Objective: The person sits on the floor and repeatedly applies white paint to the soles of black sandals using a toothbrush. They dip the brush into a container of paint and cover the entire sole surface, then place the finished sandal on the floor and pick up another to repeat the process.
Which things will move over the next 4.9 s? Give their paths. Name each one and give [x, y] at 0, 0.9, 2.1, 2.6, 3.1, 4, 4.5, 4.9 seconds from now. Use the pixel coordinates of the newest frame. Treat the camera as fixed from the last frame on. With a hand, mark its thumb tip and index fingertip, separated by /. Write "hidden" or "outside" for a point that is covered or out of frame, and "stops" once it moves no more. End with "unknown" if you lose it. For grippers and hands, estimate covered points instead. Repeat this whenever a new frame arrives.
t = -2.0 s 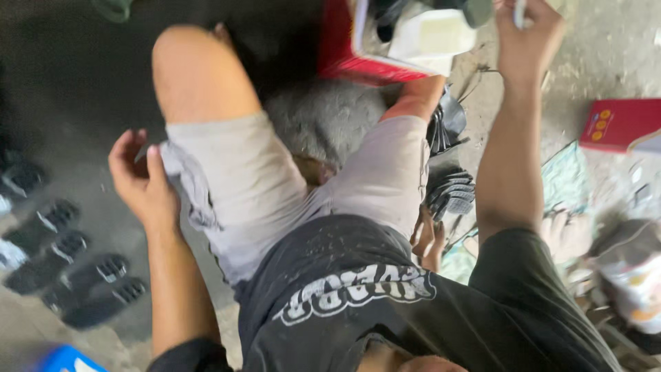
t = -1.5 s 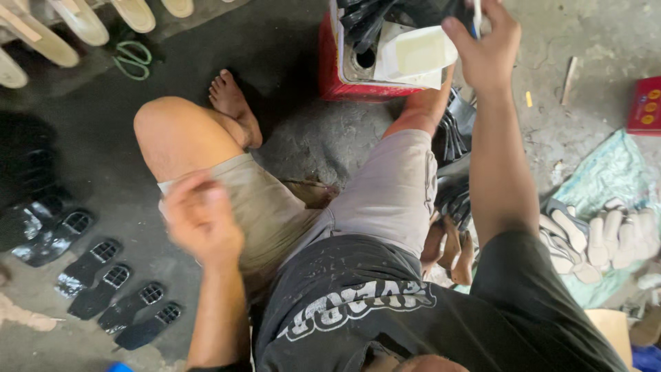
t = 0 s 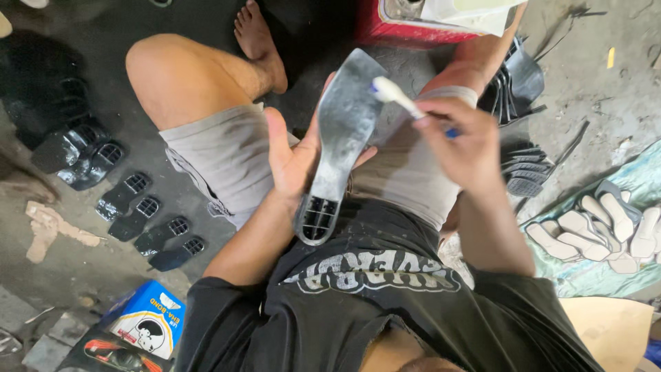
white and blue toothbrush: [411, 106] [379, 147] [414, 141] [498, 15] [395, 108] [366, 177] [377, 174] [464, 144]
black sandal sole: [339, 145] [343, 148] [331, 137] [329, 131] [354, 120] [339, 120] [329, 117] [353, 63]
left hand: [259, 116]/[337, 86] [256, 119]/[334, 85] [257, 111]/[335, 95] [260, 120]/[334, 100] [265, 126]/[352, 99] [243, 148]/[321, 90] [228, 134]/[317, 78] [327, 138]/[358, 91]
right hand: [427, 118]/[426, 101] [403, 146]/[391, 139] [435, 141]/[432, 135] [524, 40]/[517, 30] [408, 125]/[406, 118] [380, 175]/[376, 173] [391, 167]/[396, 166] [393, 171]/[399, 141]

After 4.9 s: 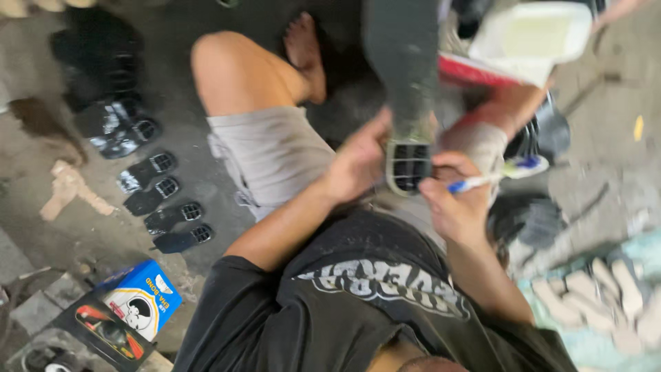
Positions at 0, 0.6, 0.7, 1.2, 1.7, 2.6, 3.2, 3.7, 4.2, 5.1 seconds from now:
white and blue toothbrush: [496, 176] [567, 39] [574, 41] [483, 147] [456, 178] [414, 195] [431, 165] [536, 90] [505, 84] hidden
black sandal sole: [407, 83] [403, 91] [406, 88] [376, 87] [332, 78] [353, 188] [270, 108] [217, 157] [197, 244] hidden
left hand: [372, 144]/[406, 108] [378, 143]/[397, 129] [378, 145]/[397, 130] [371, 164]/[380, 132] [381, 178]/[383, 121] [392, 166]/[375, 146] [374, 158]/[339, 92] [203, 159]/[214, 142] [201, 252]/[209, 235] [305, 102]/[287, 82]
right hand: [422, 189]/[433, 162] [582, 64]/[577, 55] [577, 51]/[567, 45] [494, 156]/[494, 143] [467, 172]/[473, 169] [431, 187]/[434, 183] [443, 172]/[448, 167] [535, 102]/[544, 89] [503, 99]/[507, 90] unknown

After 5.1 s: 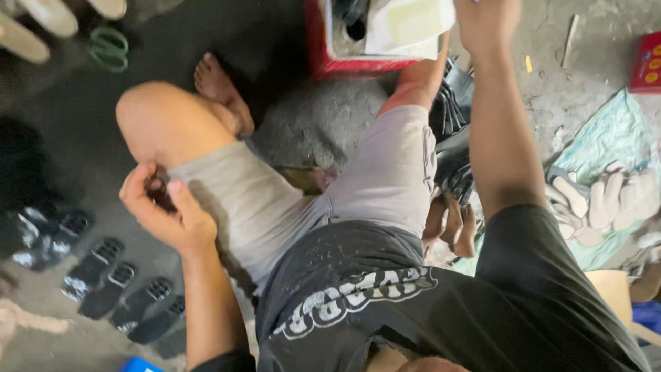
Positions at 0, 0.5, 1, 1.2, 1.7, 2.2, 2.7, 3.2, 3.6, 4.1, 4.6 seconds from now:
white and blue toothbrush: hidden hidden outside [443, 151] [430, 36] [428, 68] [336, 129] [349, 109] [347, 112] [371, 118] [349, 156]
black sandal sole: hidden hidden outside [317, 197] [275, 189] [278, 179] [313, 183] [306, 185] [299, 192] [298, 204] [305, 193]
left hand: [179, 176]/[152, 165] [175, 184]/[148, 173] [258, 177]/[247, 158] [281, 154]/[357, 161] [242, 157]/[283, 136] [221, 150]/[283, 126] [234, 166]/[304, 135] [217, 180]/[298, 137] [208, 186]/[297, 153] [201, 198]/[296, 165] [215, 185]/[303, 150]

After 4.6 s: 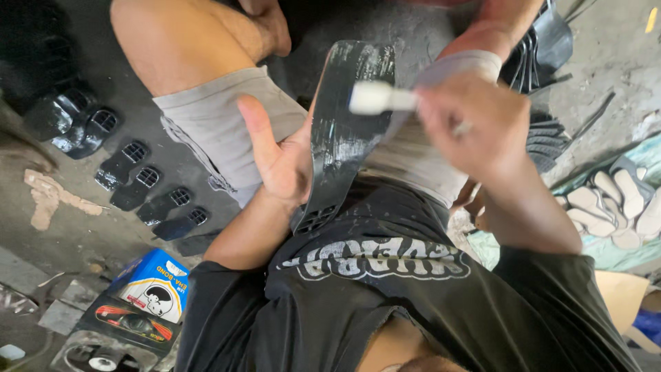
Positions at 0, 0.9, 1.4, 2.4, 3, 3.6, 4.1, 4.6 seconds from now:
white and blue toothbrush: [405, 100] outside [503, 43] [387, 116] [409, 100] [423, 118] [465, 69] hidden
black sandal sole: [341, 136] [338, 128] [347, 115] [360, 103] [350, 96] [351, 56] [372, 47] [339, 37]
left hand: [237, 112]/[346, 81] [278, 92]/[325, 73] [259, 85]/[354, 64] [247, 118]/[349, 50] [216, 97]/[333, 28] [288, 87]/[336, 40] [358, 114]/[382, 71] [343, 113]/[354, 80]
right hand: [414, 111]/[410, 108] [536, 26]/[536, 23] unknown

